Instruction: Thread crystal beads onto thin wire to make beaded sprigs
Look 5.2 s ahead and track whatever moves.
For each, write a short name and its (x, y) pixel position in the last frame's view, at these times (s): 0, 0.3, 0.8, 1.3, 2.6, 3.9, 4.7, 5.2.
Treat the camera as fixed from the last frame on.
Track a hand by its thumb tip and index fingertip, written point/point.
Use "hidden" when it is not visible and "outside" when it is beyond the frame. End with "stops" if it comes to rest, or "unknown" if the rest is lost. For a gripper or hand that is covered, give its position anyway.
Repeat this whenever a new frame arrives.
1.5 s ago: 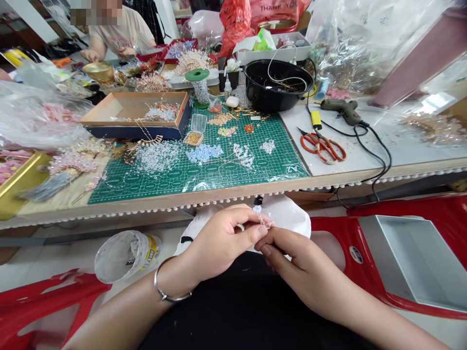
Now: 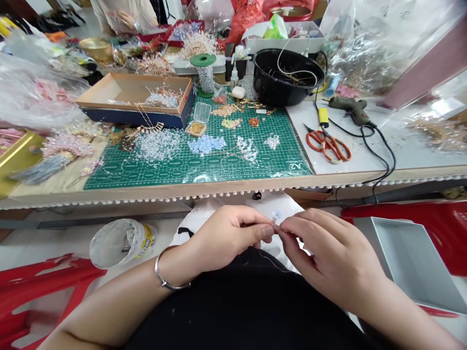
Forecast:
thin wire sprig with crystal beads: (275, 224) (274, 223) (279, 230) (280, 232) (278, 232) (277, 234) (277, 239) (277, 239)
left hand: (276, 229)/(277, 241) (279, 232)/(276, 240) (280, 235)/(275, 243) (282, 240)/(279, 239) (280, 241)/(275, 245) (289, 243)/(283, 245) (288, 251)/(277, 255) (290, 248)/(281, 252)
right hand: (285, 235)/(280, 231) (285, 236)/(278, 232) (296, 238)/(285, 237) (296, 233)/(288, 234) (289, 241)/(291, 251) (291, 247)/(288, 253) (292, 247)/(291, 260) (288, 251)/(287, 255)

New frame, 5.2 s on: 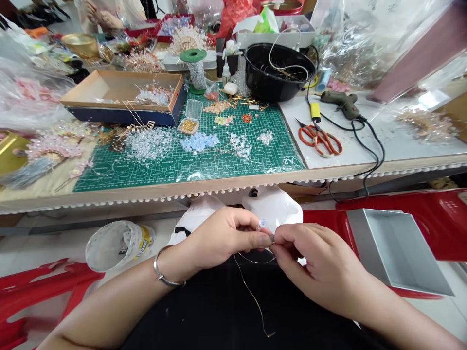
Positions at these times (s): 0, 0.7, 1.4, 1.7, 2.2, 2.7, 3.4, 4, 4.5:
thin wire sprig with crystal beads: (268, 233) (263, 234) (253, 232) (254, 233) (262, 226) (261, 224) (254, 211) (259, 210) (259, 216)
left hand: (279, 241)/(273, 246) (279, 248)/(278, 250) (261, 248)/(264, 246) (260, 245)/(261, 244) (261, 225)/(272, 230) (269, 230)/(268, 227) (269, 218)/(269, 213) (264, 214)/(263, 212) (266, 223)/(261, 214)
right hand: (279, 244)/(277, 249) (279, 247)/(282, 259) (278, 253)/(282, 261) (272, 247)/(277, 252) (273, 225)/(282, 228) (271, 221)/(279, 225) (266, 209)/(272, 219) (262, 209)/(266, 215) (265, 215)/(266, 220)

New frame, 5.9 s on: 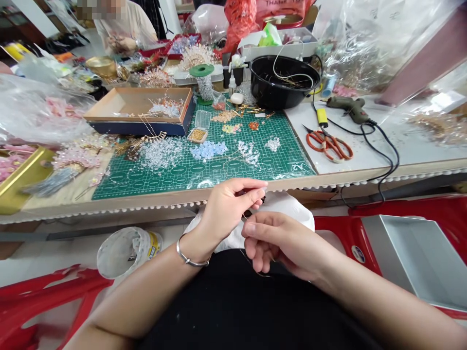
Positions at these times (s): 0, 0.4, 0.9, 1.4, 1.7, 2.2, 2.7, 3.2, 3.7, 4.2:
thin wire sprig with crystal beads: (247, 216) (243, 203) (238, 206) (244, 196) (267, 202) (277, 215) (291, 226) (302, 223) (285, 236) (276, 225)
left hand: (264, 191)/(268, 184) (253, 180)/(254, 171) (253, 180)/(252, 174) (249, 177)/(252, 174) (273, 206)/(271, 181) (263, 219)/(264, 223) (260, 241)/(268, 237) (263, 294)/(266, 295) (224, 227)/(228, 231) (273, 237)/(272, 237)
right hand: (245, 222)/(248, 238) (257, 223)/(241, 213) (253, 233)/(240, 228) (262, 232)/(246, 225) (277, 206)/(268, 199) (290, 221)/(289, 213) (290, 236)/(286, 225) (303, 225)/(301, 218) (290, 245)/(288, 237) (286, 245)/(267, 212)

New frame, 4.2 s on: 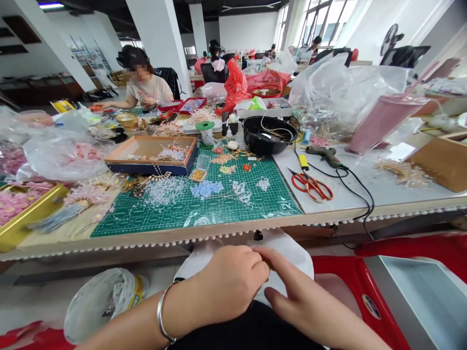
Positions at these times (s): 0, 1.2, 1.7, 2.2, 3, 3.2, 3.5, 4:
thin wire sprig with crystal beads: (263, 267) (313, 237) (307, 234) (297, 235) (318, 246) (319, 252) (316, 251) (297, 251)
left hand: (260, 280)/(259, 281) (288, 185)/(288, 187) (293, 230)/(307, 226) (287, 240)/(299, 236) (274, 187)/(275, 190) (274, 187)/(274, 192) (286, 184)/(285, 188) (290, 240)/(290, 235)
right hand: (272, 289)/(254, 254) (311, 236)/(316, 246) (310, 235)/(322, 248) (302, 233)/(300, 244) (319, 239)/(325, 254) (315, 242)/(321, 256) (314, 242)/(319, 256) (304, 252)/(311, 267)

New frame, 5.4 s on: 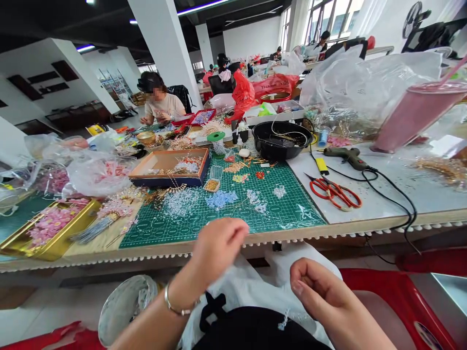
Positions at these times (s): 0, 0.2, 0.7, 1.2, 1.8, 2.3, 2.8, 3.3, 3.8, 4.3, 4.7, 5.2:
thin wire sprig with crystal beads: (287, 306) (289, 292) (288, 299) (288, 280) (290, 283) (283, 284) (305, 308) (304, 304) (323, 289) (316, 288) (316, 294) (313, 296)
pale blue bead: hidden hidden (209, 209) (277, 265) (287, 281) hidden hidden hidden hidden hidden hidden hidden
left hand: (243, 233)/(245, 235) (215, 211)/(217, 211) (211, 212)/(211, 216) (280, 268)/(269, 268) (295, 290)/(282, 272) (276, 285)/(286, 289) (217, 182)/(217, 182) (217, 182)/(215, 178) (250, 197)/(247, 201) (308, 272)/(306, 279) (312, 285)/(308, 284) (314, 290)/(305, 287)
right hand: (288, 281)/(297, 295) (286, 288)/(296, 300) (286, 297)/(296, 308) (295, 283)/(302, 299) (295, 287)/(298, 303) (289, 282)/(284, 290) (289, 303)/(299, 318) (288, 307)/(295, 316) (300, 281)/(309, 300) (325, 295)/(343, 325) (324, 303)/(344, 332) (319, 302)/(339, 329)

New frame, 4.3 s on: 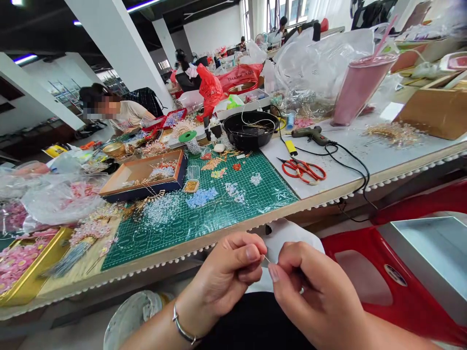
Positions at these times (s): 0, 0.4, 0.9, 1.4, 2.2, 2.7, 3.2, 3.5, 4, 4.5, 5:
thin wire sprig with crystal beads: (269, 262) (270, 267) (267, 269) (265, 262) (245, 266) (255, 242) (256, 254) (242, 250) (244, 257) (247, 256) (250, 257)
left hand: (261, 249)/(262, 256) (264, 259)/(264, 259) (264, 264)/(263, 262) (256, 260)/(267, 256) (237, 248)/(246, 252) (244, 280)/(252, 240) (272, 262)/(273, 244) (255, 252)/(259, 244) (255, 264)/(259, 257) (251, 260)/(249, 247) (257, 269)/(258, 243)
right hand: (278, 266)/(289, 287) (278, 273)/(290, 293) (275, 272)/(286, 292) (272, 257)/(276, 277) (256, 263)/(257, 272) (274, 218)/(279, 237) (290, 203)/(301, 224) (288, 241)/(287, 255) (259, 250)/(262, 258) (263, 254)/(265, 263) (268, 260)/(270, 269)

